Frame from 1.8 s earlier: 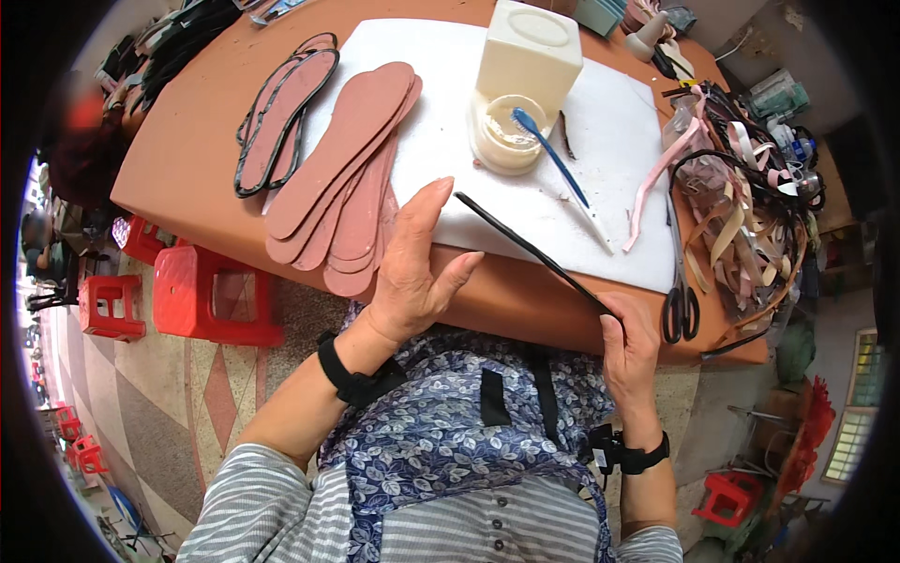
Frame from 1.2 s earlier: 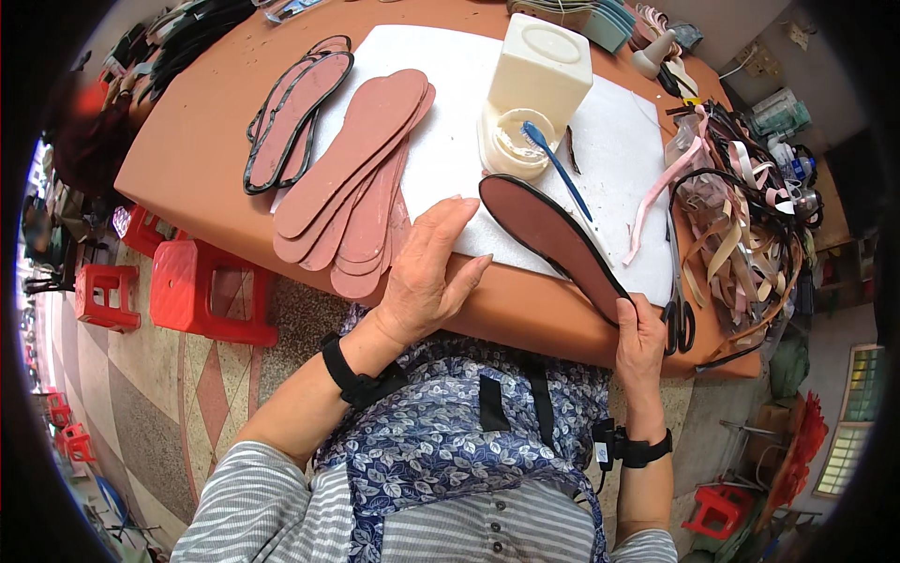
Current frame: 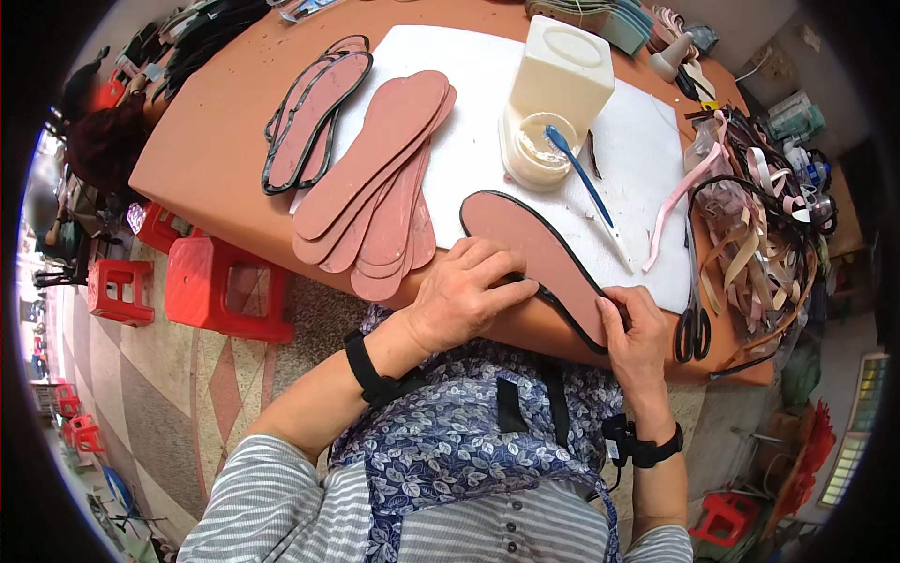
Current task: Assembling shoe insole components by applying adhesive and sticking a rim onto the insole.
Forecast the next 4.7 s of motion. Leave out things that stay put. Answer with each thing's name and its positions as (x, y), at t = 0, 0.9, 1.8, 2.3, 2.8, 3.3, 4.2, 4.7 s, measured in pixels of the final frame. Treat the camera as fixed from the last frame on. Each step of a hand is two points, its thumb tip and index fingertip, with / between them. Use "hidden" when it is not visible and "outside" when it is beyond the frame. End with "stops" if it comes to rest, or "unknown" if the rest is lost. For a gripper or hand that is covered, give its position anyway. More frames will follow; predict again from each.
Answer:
blue toothbrush: (581, 173) (585, 178) (610, 285) (583, 308) (575, 314) (572, 318) (579, 316) (571, 322)
left hand: (503, 298)/(531, 283) (503, 302)/(538, 288) (502, 302)/(529, 293) (510, 310)/(524, 301) (516, 312)/(517, 303) (515, 311)/(516, 303) (516, 312)/(515, 304) (512, 310)/(522, 300)
right hand: (603, 302)/(607, 293) (603, 224)/(606, 196) (629, 334)/(626, 312) (611, 349)/(608, 324) (607, 353)/(605, 324) (606, 356)/(604, 328) (610, 357)/(608, 329) (604, 359)/(599, 333)

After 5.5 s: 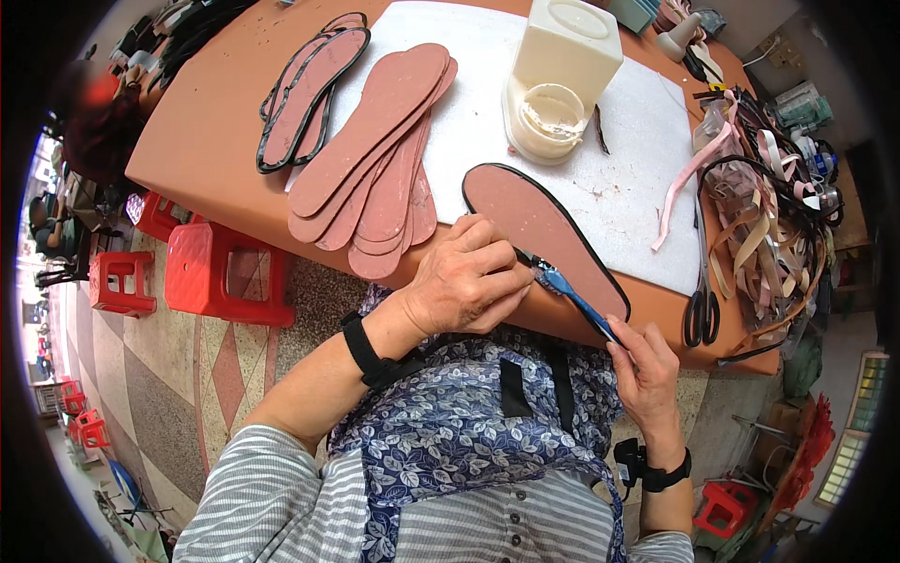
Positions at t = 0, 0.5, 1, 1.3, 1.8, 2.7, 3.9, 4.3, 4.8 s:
blue toothbrush: (582, 305) (613, 277) (604, 152) (589, 142) stops
left hand: (518, 288)/(527, 277) (519, 284)/(529, 270) (520, 276)/(534, 255) (524, 276)/(536, 255) (523, 269)/(529, 255) (522, 265)/(524, 255) (524, 260)/(524, 251) stops
right hand: (615, 344)/(612, 317) (631, 320)/(631, 294) (624, 209)/(624, 186) (608, 194)/(608, 171) (575, 291)/(589, 267) (556, 283)/(562, 276) (560, 278)/(566, 277) (561, 287)/(566, 272) (551, 306)/(554, 273)

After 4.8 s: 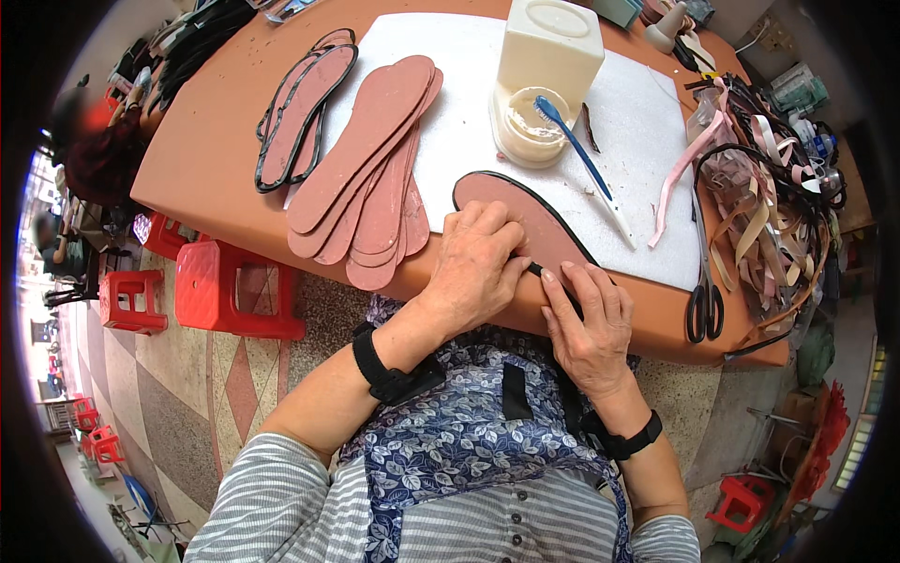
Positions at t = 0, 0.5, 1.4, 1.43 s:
right hand: (550, 309)/(550, 275) (550, 309)/(554, 274) (531, 310)/(540, 266) (532, 311)/(543, 266)

